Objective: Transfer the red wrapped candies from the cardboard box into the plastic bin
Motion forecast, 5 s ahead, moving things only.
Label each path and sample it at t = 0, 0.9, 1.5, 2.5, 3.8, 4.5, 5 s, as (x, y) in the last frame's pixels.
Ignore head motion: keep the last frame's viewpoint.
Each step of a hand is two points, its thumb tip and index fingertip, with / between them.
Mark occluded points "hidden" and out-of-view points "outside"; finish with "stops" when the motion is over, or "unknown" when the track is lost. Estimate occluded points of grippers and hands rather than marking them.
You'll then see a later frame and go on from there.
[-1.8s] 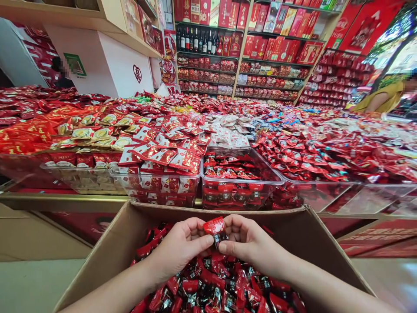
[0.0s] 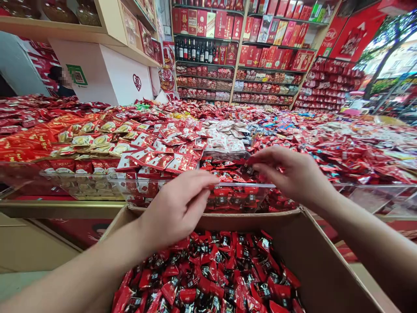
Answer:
red and black wrapped candy: (251, 162) (231, 170) hidden hidden hidden hidden hidden
left hand: (208, 195)/(226, 183) (224, 179)/(233, 170) (233, 183)/(235, 183) (230, 189)/(229, 187) (235, 187)/(232, 185) stops
right hand: (259, 167)/(251, 162) (240, 181)/(238, 181) (248, 182)/(240, 182) (238, 179)/(251, 186) (243, 185)/(242, 185) (239, 195)/(239, 192) (244, 176)/(250, 187)

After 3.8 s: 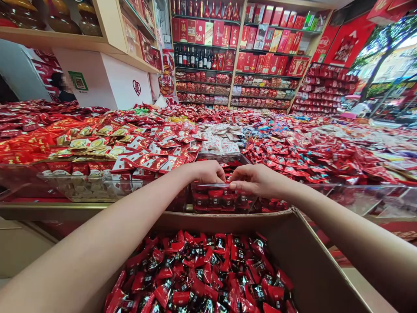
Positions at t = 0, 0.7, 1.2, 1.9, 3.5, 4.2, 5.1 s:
red and black wrapped candy: hidden hidden hidden hidden (203, 251) (208, 260) (247, 170)
left hand: (226, 188)/(224, 187) (225, 193)/(225, 190) (225, 190)/(227, 187) (237, 179)/(233, 187) (246, 179)/(245, 192) (244, 176)/(240, 186) unknown
right hand: (232, 186)/(233, 186) (230, 196)/(230, 194) (233, 177)/(241, 188) (237, 181)/(241, 185) (209, 259)/(210, 245) (210, 264)/(207, 258) (258, 173)/(253, 159)

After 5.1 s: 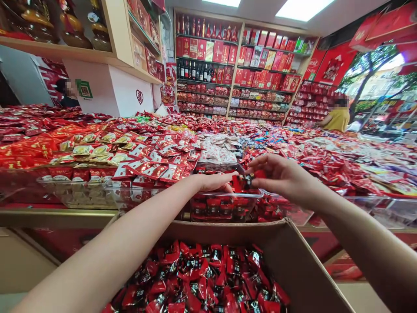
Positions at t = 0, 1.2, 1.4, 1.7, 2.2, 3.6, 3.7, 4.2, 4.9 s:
red and black wrapped candy: (244, 182) (234, 187) hidden hidden hidden hidden hidden hidden hidden
right hand: (253, 185)/(249, 171) (243, 187)/(232, 182) (238, 191)/(227, 181) (236, 192)/(227, 182) (234, 195)/(229, 186) (242, 190)/(241, 189) (238, 199)/(240, 198) outside (211, 239)/(214, 238)

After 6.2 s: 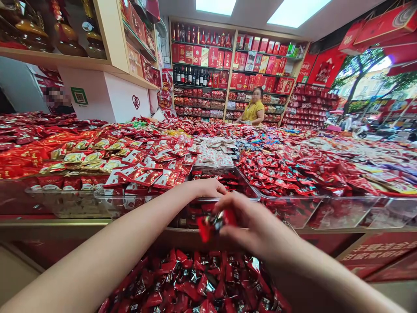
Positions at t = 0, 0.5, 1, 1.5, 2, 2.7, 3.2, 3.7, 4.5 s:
red and black wrapped candy: (214, 223) (236, 189) (232, 190) hidden hidden hidden hidden hidden hidden
left hand: (225, 202)/(228, 203) (225, 200)/(228, 202) (226, 198)/(229, 199) (227, 198)/(228, 198) (228, 197)/(229, 195) (222, 200)/(226, 197) (210, 210)/(209, 204) (211, 209)/(208, 201) (217, 205)/(222, 199)
right hand: (226, 231)/(216, 215) (247, 188)/(238, 192) (246, 195)/(234, 193) (239, 201)/(236, 201) (245, 194)/(233, 192) (242, 198)/(231, 195) (228, 210)/(225, 206) (231, 212)/(222, 209) (239, 202)/(229, 212)

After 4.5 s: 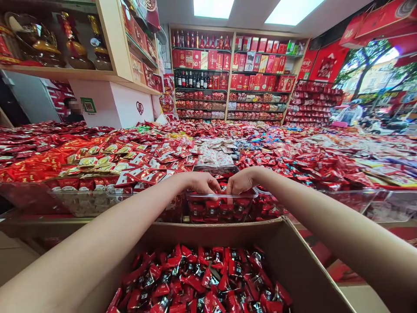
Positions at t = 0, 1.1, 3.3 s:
left hand: (217, 201)/(222, 196) (225, 193)/(222, 200) (201, 286)/(209, 269)
right hand: (238, 198)/(228, 208) (236, 196)/(232, 197) (206, 285)/(203, 276)

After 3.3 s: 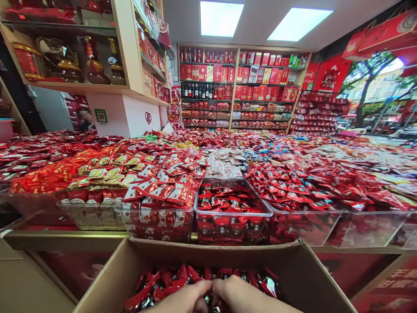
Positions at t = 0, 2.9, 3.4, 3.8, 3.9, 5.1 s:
red and black wrapped candy: hidden hidden hidden hidden (203, 282) (205, 271)
right hand: outside/(215, 308) (202, 186)/(205, 182) outside unknown

